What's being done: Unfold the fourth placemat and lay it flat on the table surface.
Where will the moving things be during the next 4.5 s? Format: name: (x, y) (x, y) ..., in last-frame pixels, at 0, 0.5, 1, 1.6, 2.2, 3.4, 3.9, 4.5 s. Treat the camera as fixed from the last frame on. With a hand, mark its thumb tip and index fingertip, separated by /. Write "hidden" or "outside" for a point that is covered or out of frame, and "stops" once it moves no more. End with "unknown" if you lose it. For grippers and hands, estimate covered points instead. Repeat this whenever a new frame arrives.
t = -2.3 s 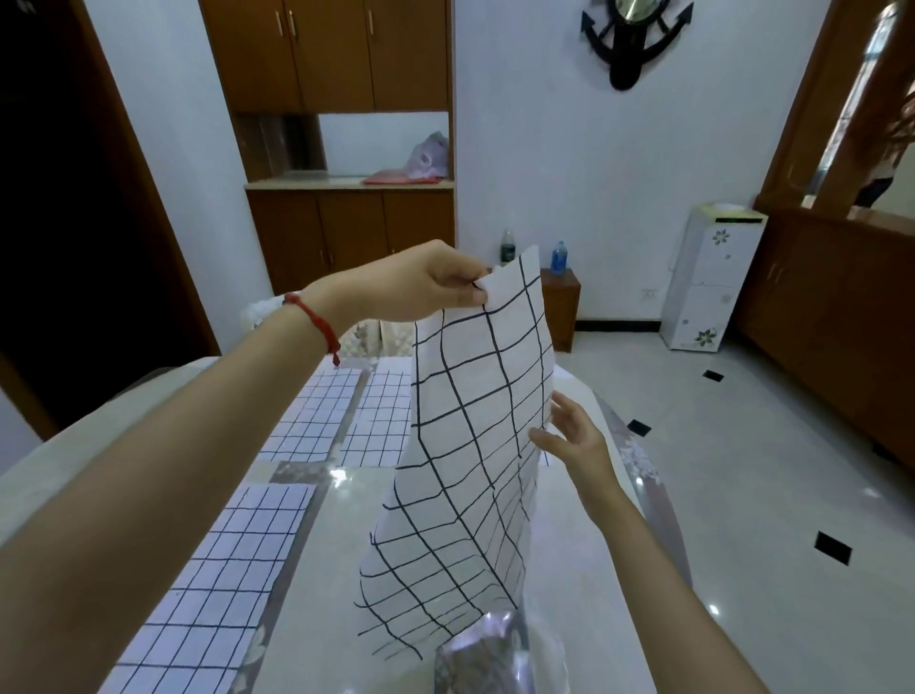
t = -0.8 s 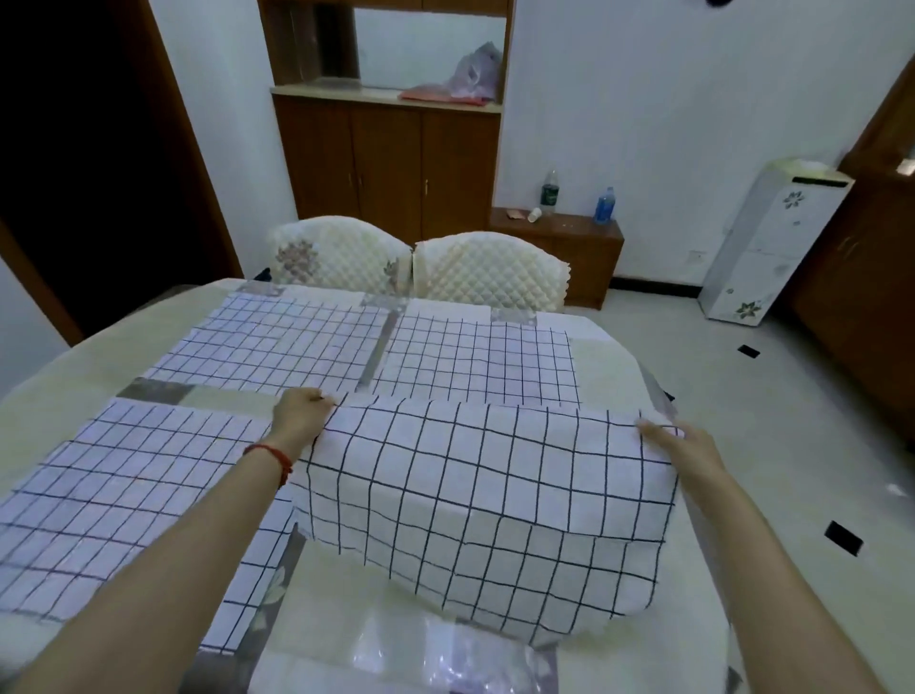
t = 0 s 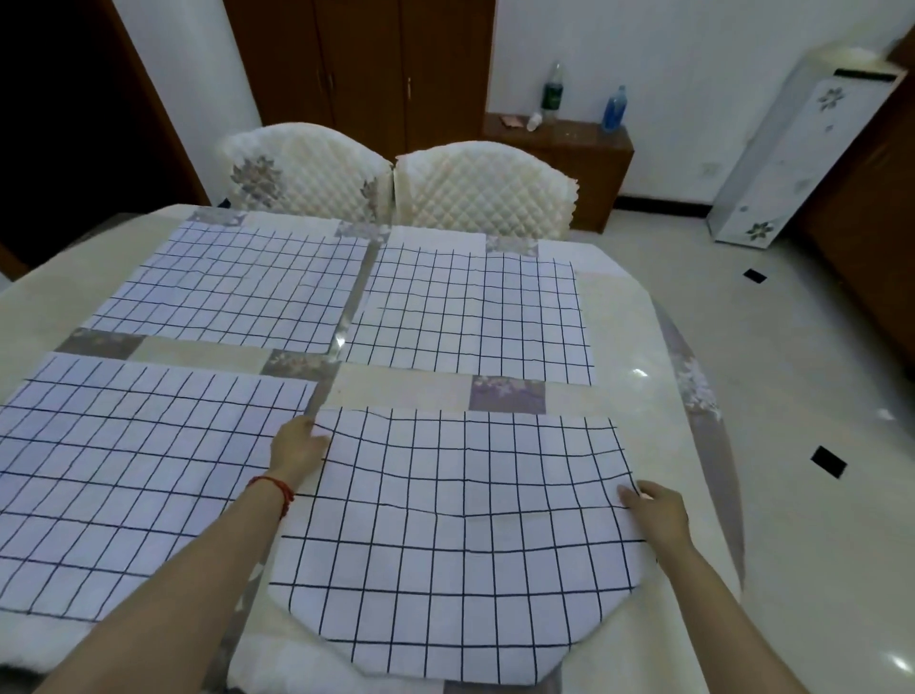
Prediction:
white grid-patterned placemat: (460, 529) (462, 505) (470, 503) (466, 504) (459, 501) (460, 501) (462, 518) (460, 522)
left hand: (326, 436)/(315, 427) (326, 446)/(319, 452) (325, 455)/(310, 464) (308, 546)/(291, 501) (295, 538)/(285, 508) (452, 505)/(444, 479) (455, 518)/(443, 479) (454, 518)/(443, 479)
right hand: (616, 485)/(631, 484) (617, 523)/(613, 523) (625, 511)/(632, 517) (631, 537)/(634, 542) (621, 538)/(623, 545) (476, 518)/(482, 492) (528, 474)/(550, 446) (542, 455)/(561, 430)

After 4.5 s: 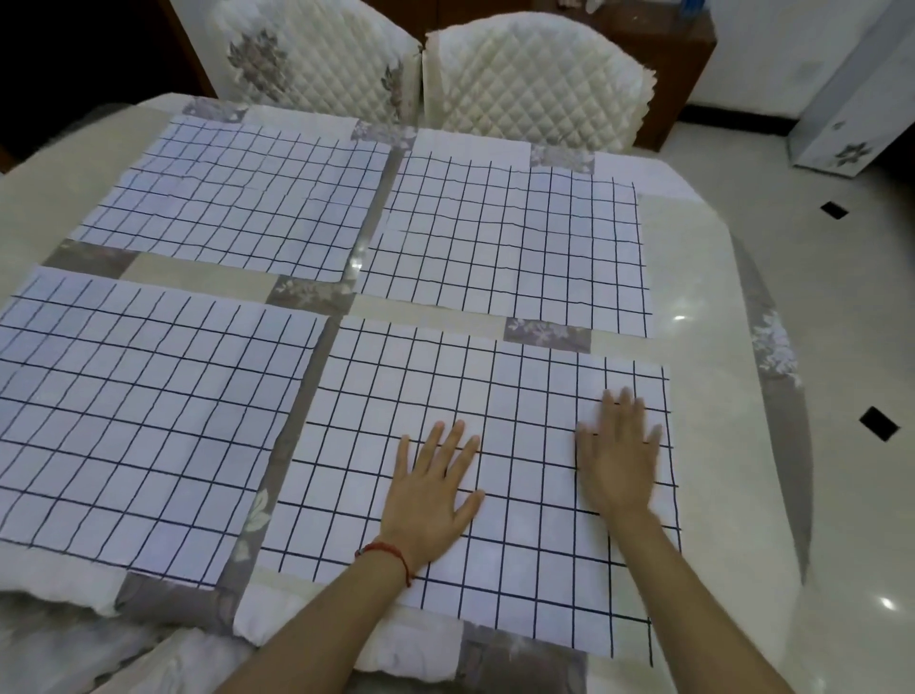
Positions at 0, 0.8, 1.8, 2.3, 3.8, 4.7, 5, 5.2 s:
white grid-patterned placemat: (479, 465) (480, 452) (482, 440) (436, 404) (436, 404) (436, 404) hidden hidden
left hand: (478, 481)/(467, 435) (414, 474)/(393, 423) (478, 433)/(463, 394) (777, 691)/(755, 630) outside (886, 540)/(868, 546) (907, 360)/(911, 368) (891, 293)/(890, 300)
right hand: (584, 419)/(608, 390) (500, 480)/(516, 434) (530, 484)/(549, 436) outside outside outside outside outside

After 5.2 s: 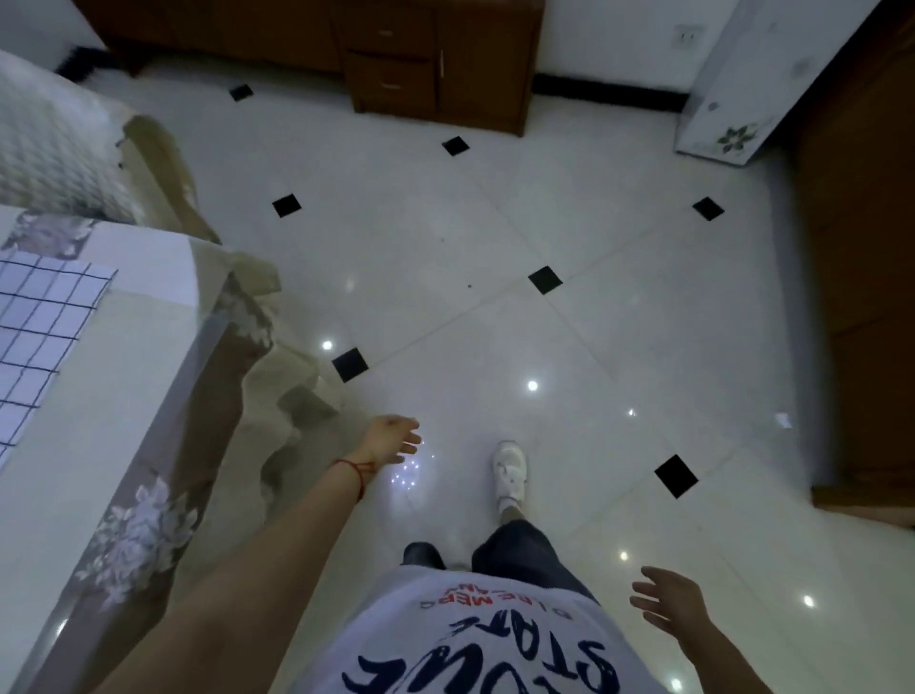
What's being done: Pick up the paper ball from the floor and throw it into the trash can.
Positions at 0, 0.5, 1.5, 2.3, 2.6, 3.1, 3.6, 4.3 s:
left hand: (416, 421)/(419, 428) (396, 364)/(399, 373) (311, 128)/(318, 130) (195, 103)/(205, 110) (113, 75)/(121, 79) (87, 106)/(102, 118) (122, 170)/(133, 174) (182, 265)/(183, 282)
right hand: (643, 572)/(636, 576) (580, 286)/(576, 296) (441, 80)/(442, 93) (275, 31)/(280, 45) (216, 30)/(224, 44) (97, 40)/(107, 53) (135, 115)/(136, 121) (192, 211)/(194, 216)

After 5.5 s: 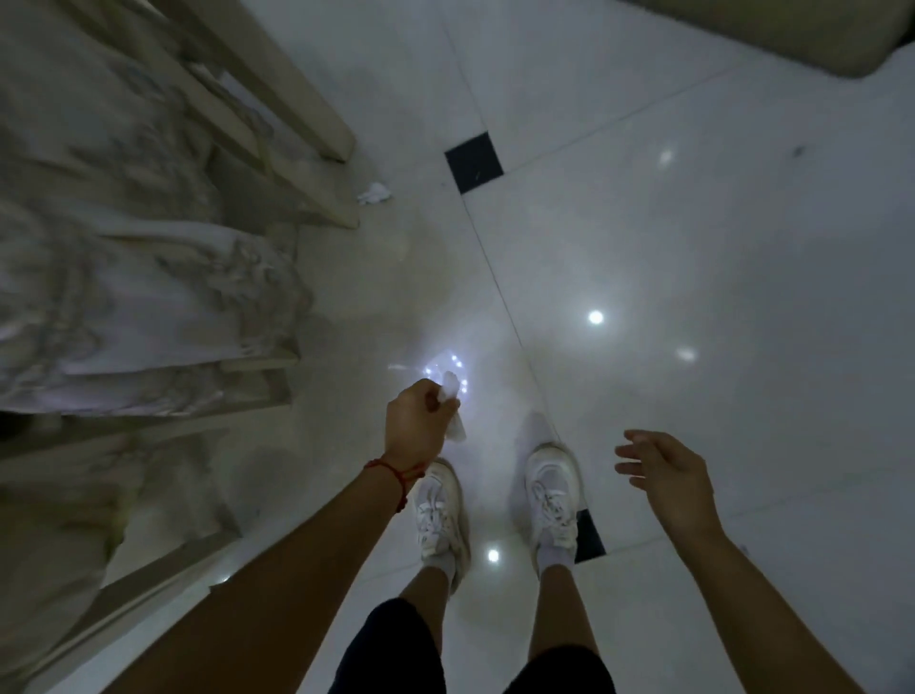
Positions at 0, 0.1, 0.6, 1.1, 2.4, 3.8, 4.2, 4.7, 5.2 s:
elongated crumpled white paper: (452, 401) (447, 409) (423, 404) (304, 104) outside outside (570, 139) (574, 151) (593, 131)
small crumpled white paper ball: (375, 193) (375, 193) (375, 193) (375, 193) (375, 193) (375, 193) (375, 193) (396, 188) (453, 151)
left hand: (454, 398)/(447, 410) (449, 407)/(441, 421) (420, 413)/(407, 467) (296, 34)/(266, 44) outside outside (565, 137)/(574, 117) (570, 150)/(582, 137) (588, 125)/(602, 112)
right hand: (635, 438)/(619, 432) (660, 456)/(643, 451) outside outside outside outside (392, 147)/(380, 155) (412, 182)/(402, 190) (458, 147)/(458, 153)

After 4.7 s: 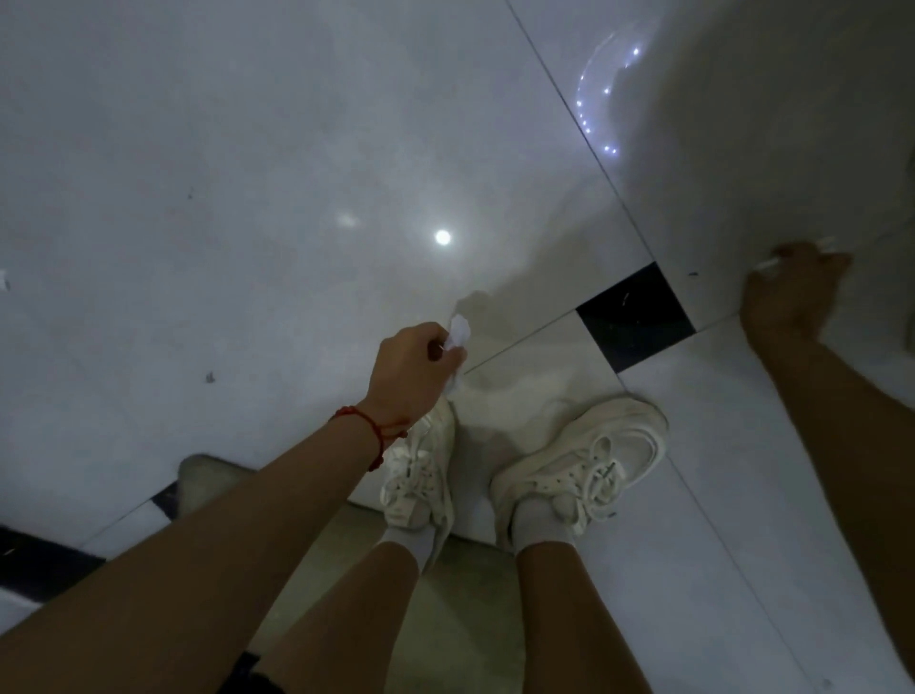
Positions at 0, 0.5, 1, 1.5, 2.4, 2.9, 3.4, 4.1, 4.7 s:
elongated crumpled white paper: (456, 348) (401, 368) hidden hidden hidden hidden hidden hidden hidden
small crumpled white paper ball: (793, 256) (698, 314) hidden hidden hidden hidden hidden hidden hidden
left hand: (458, 343)/(440, 363) (405, 360)/(386, 386) unknown
right hand: (761, 268)/(779, 254) (687, 315)/(682, 308) unknown

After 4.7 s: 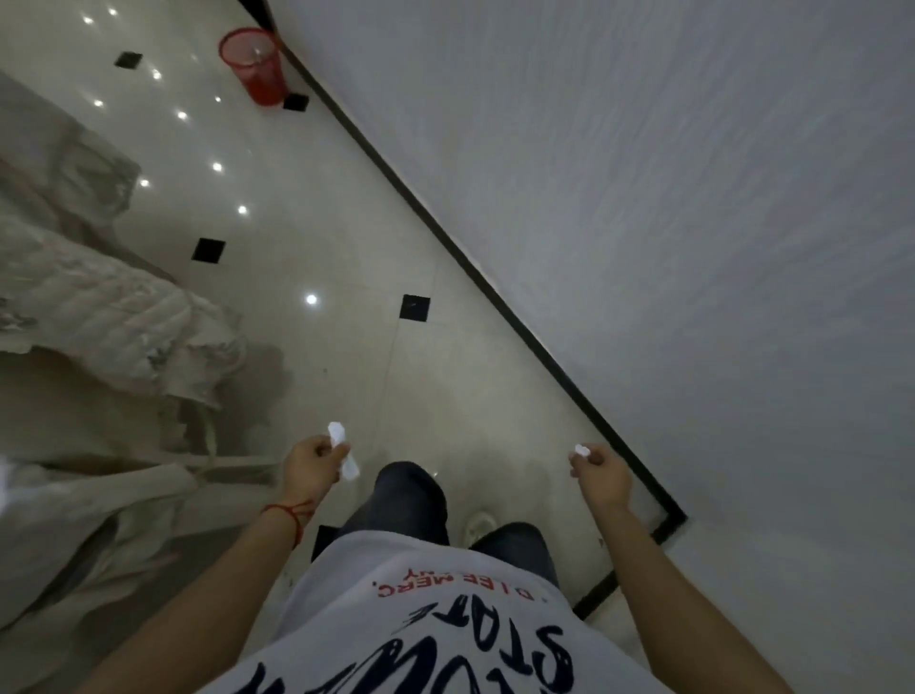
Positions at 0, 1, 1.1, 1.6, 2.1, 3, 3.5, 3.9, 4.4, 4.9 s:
elongated crumpled white paper: (342, 448) (240, 198) (237, 186) (188, 152) (127, 4) outside (218, 37) (229, 37) stops
small crumpled white paper ball: (582, 451) (425, 175) (410, 147) (314, 41) outside outside (256, 35) stops
left hand: (344, 445)/(338, 463) (222, 151)/(222, 155) (220, 136)/(217, 137) (170, 96)/(163, 94) outside outside outside outside/(208, 1) outside outside
right hand: (572, 454)/(570, 454) (399, 140)/(401, 145) (383, 109)/(385, 114) outside outside outside outside outside outside outside

